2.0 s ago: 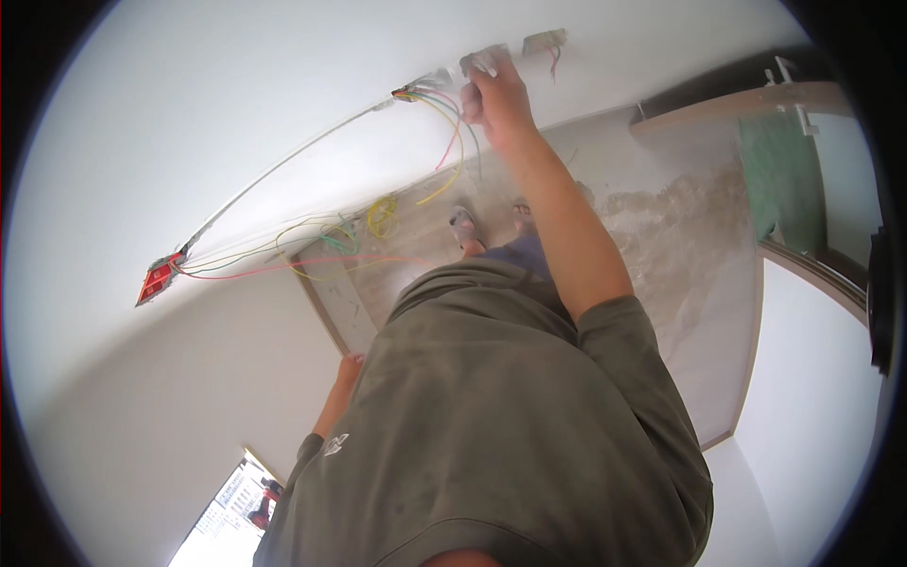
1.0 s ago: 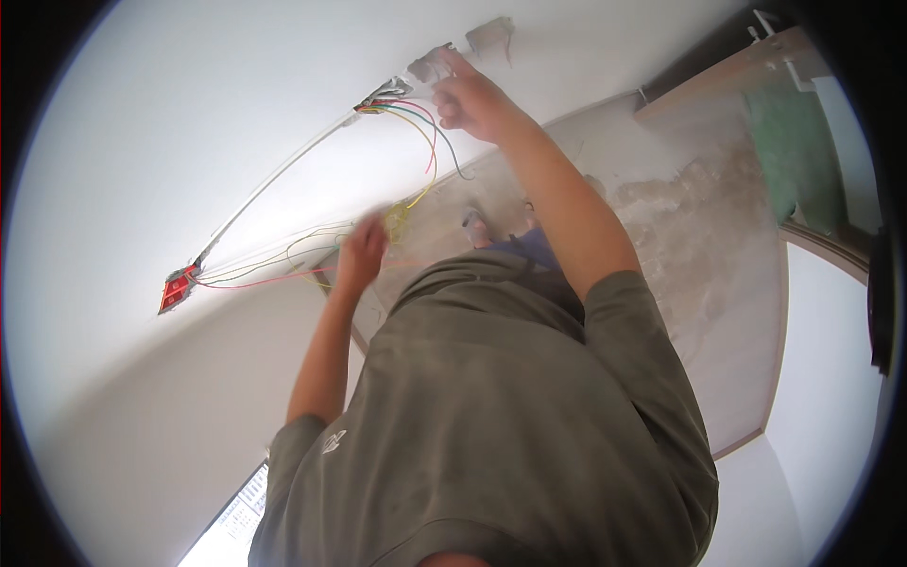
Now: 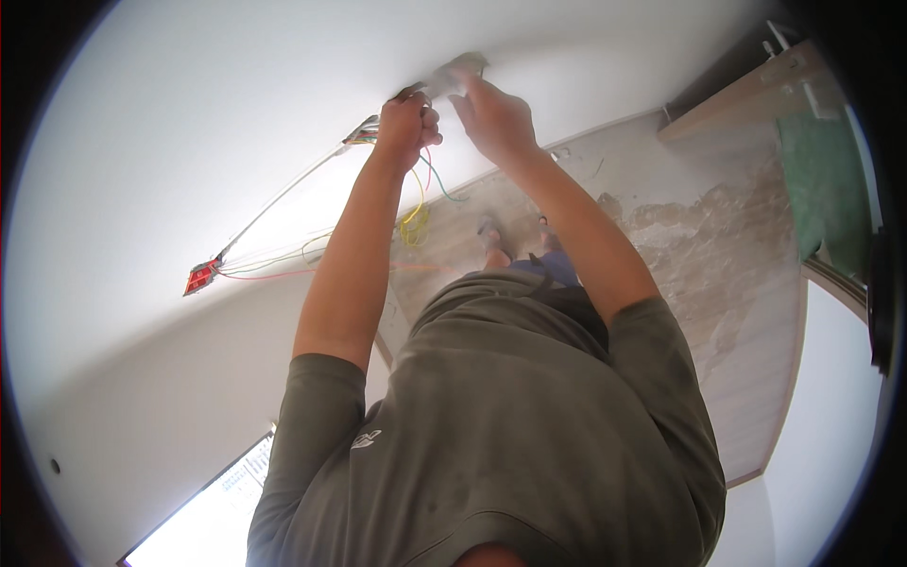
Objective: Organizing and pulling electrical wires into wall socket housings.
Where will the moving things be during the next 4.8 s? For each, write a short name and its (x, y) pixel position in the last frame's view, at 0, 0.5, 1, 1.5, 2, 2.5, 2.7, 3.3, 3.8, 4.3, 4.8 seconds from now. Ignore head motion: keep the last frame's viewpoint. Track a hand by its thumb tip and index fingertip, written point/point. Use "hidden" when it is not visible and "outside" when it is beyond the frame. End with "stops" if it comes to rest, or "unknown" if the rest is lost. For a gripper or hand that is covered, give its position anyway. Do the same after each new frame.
left hand: (425, 98)/(432, 97) (424, 101)/(432, 101) (432, 96)/(434, 95) (428, 106)/(436, 92) (423, 114)/(430, 92) (396, 244)/(401, 232) (382, 309)/(386, 304) (371, 286)/(375, 279) (387, 189)/(398, 170) (402, 260)/(403, 244) (419, 363)/(422, 358)
right hand: (463, 96)/(459, 72) (466, 79)/(454, 64) (465, 64)/(457, 71) (462, 69)/(460, 79) (427, 117)/(423, 93) (422, 115)/(415, 97) (414, 121)/(417, 98) (410, 113)/(407, 101) (415, 109)/(418, 104) (407, 101)/(404, 107) (429, 113)/(431, 109)

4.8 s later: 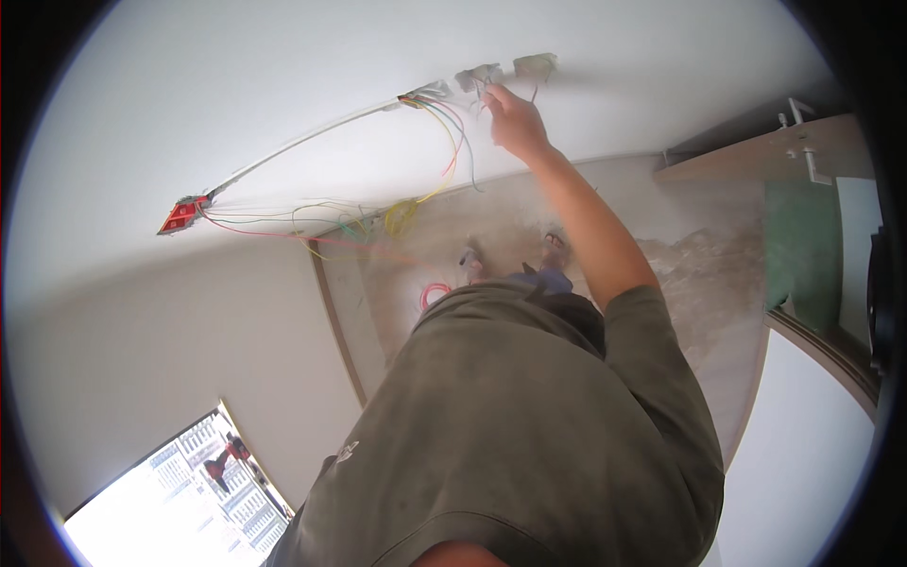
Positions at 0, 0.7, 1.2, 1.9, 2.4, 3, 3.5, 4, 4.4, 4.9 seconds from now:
short blue, red and green wire bunch: (482, 96) (502, 95) (497, 97) (492, 107) (488, 88) (504, 113) (515, 133) (510, 134) (506, 116) (501, 95)
short red wire: (536, 88) (536, 88) (536, 88) (536, 88) (536, 88) (545, 72) hidden hidden hidden (541, 77)
left hand: (391, 354)/(394, 349) (386, 326)/(389, 318) (396, 297)/(400, 291) (507, 131)/(502, 133) (504, 122)/(497, 111) (506, 98)/(498, 95) (512, 92)/(518, 85) (510, 91)/(503, 77) (509, 101)/(496, 93) (521, 136)/(533, 135)
right hand: (487, 98)/(486, 95) (493, 80)/(510, 86) (496, 104)/(513, 115) (516, 164)/(507, 153) (534, 91)/(541, 72) (548, 75)/(542, 68) (555, 73)/(544, 69) (544, 73)/(531, 66) (542, 69)/(532, 65) (542, 82)/(537, 77)

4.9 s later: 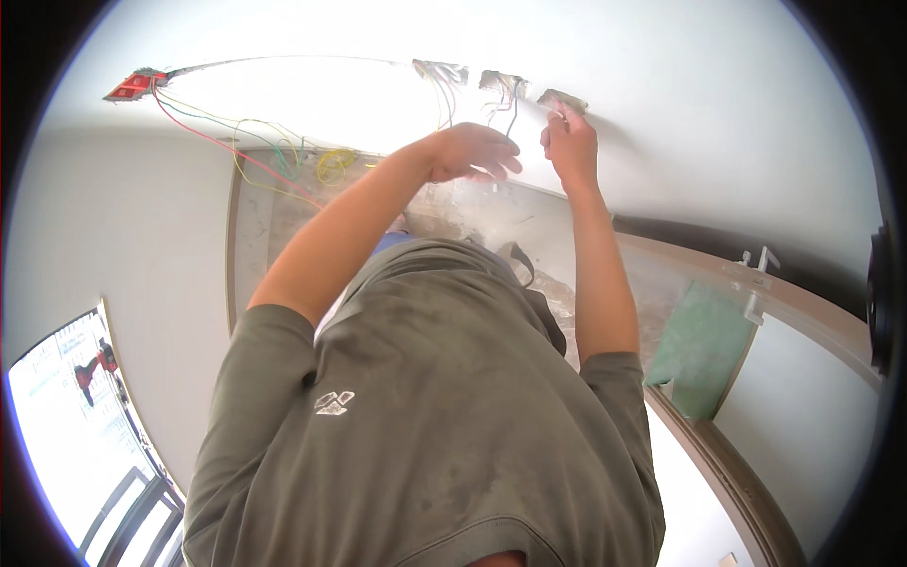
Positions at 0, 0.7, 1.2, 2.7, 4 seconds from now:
short blue, red and green wire bunch: (505, 102) (491, 123) (482, 138) (458, 129) (478, 126)
left hand: (504, 152)/(514, 155) (506, 101)/(512, 88) (521, 95)/(521, 107) (501, 94)/(495, 80) (508, 93)/(491, 106)
right hand: (552, 112)/(548, 104) (562, 103)/(551, 93) (566, 95)/(554, 93) (541, 113)/(548, 102) (546, 99)/(543, 90)

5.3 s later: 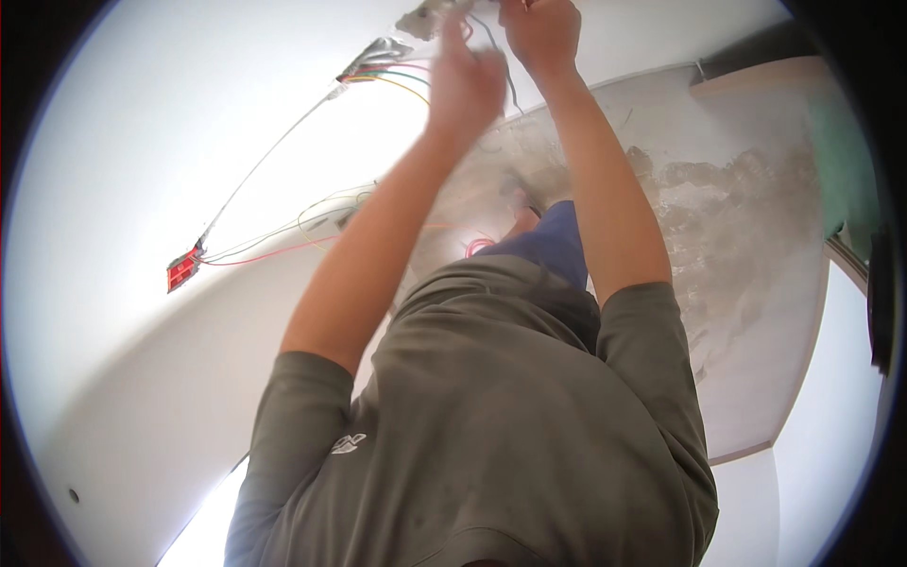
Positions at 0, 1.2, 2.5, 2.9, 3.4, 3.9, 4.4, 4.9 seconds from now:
short blue, red and green wire bunch: (483, 37) (477, 56) (489, 72) (499, 74) (473, 54) hidden hidden hidden
left hand: (488, 49)/(481, 23) (469, 33)/(468, 26) (464, 4)/(476, 24) (467, 11)/(482, 27) (461, 15)/(484, 5) (375, 257)/(380, 239) (369, 271)/(373, 265) (373, 253)/(379, 246)
right hand: outside outside outside outside (491, 26)/(473, 28) (457, 7)/(456, 12) (459, 14)/(455, 17) (465, 13)/(453, 17)

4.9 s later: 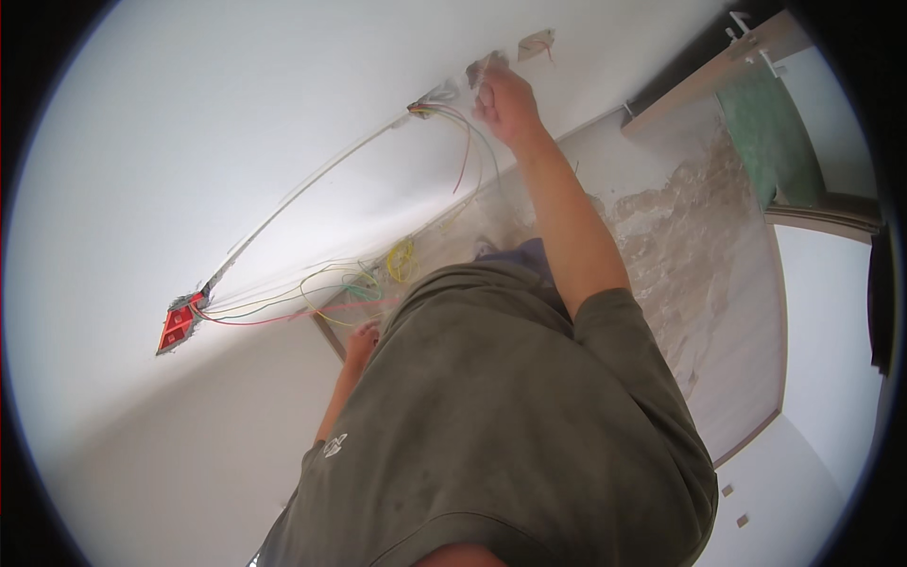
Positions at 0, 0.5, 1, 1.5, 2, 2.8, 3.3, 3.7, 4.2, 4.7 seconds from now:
short blue, red and green wire bunch: hidden hidden (489, 97) (495, 90) (500, 81) (502, 96) (502, 96) (500, 89) (507, 111) (507, 109)
left hand: (374, 327)/(379, 320) (371, 322)/(375, 315) (395, 317)/(400, 311) (404, 312)/(408, 307) (415, 327)/(417, 321) (466, 324)/(466, 317) (461, 273)/(459, 265) (488, 82)/(486, 81) (494, 81)/(497, 91) (493, 79)/(496, 89)
right hand: (491, 74)/(482, 77) (494, 60)/(503, 65) (491, 87)/(487, 91) (501, 67)/(499, 82) (496, 86)/(519, 99) (539, 116)/(519, 118) (551, 80)/(538, 70) (524, 58)/(512, 67) (516, 54)/(510, 60) (516, 56)/(507, 60)

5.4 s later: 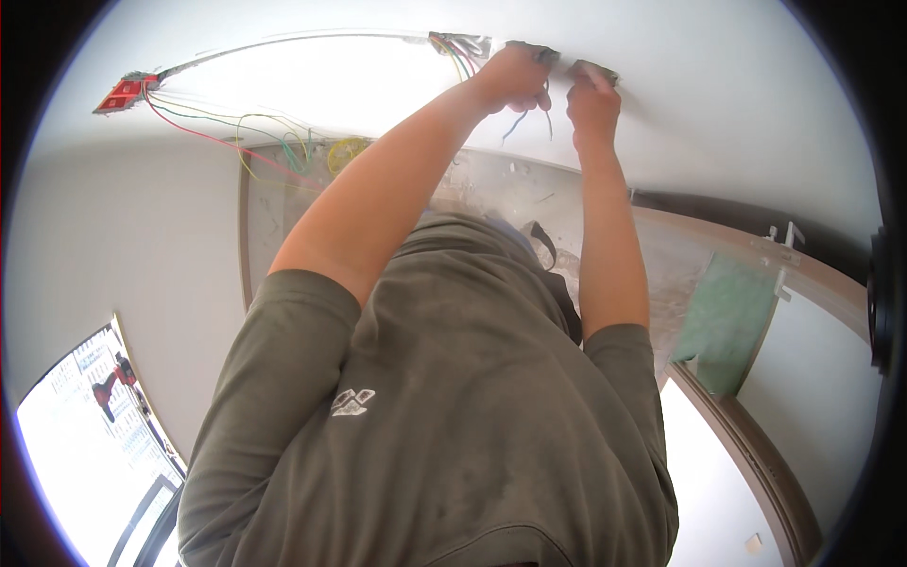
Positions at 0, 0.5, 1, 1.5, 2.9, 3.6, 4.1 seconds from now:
left hand: (544, 70)/(550, 67) (547, 70)/(552, 71) (542, 71)/(541, 60) (330, 206)/(337, 192) (321, 231)/(329, 222) (541, 70)/(547, 66) (542, 69)/(541, 73)
right hand: (578, 74)/(568, 65) (582, 72)/(569, 65) (574, 63)/(568, 68) (585, 66)/(573, 71) (595, 96)/(593, 80) (587, 93)/(579, 76) (588, 88)/(574, 71)

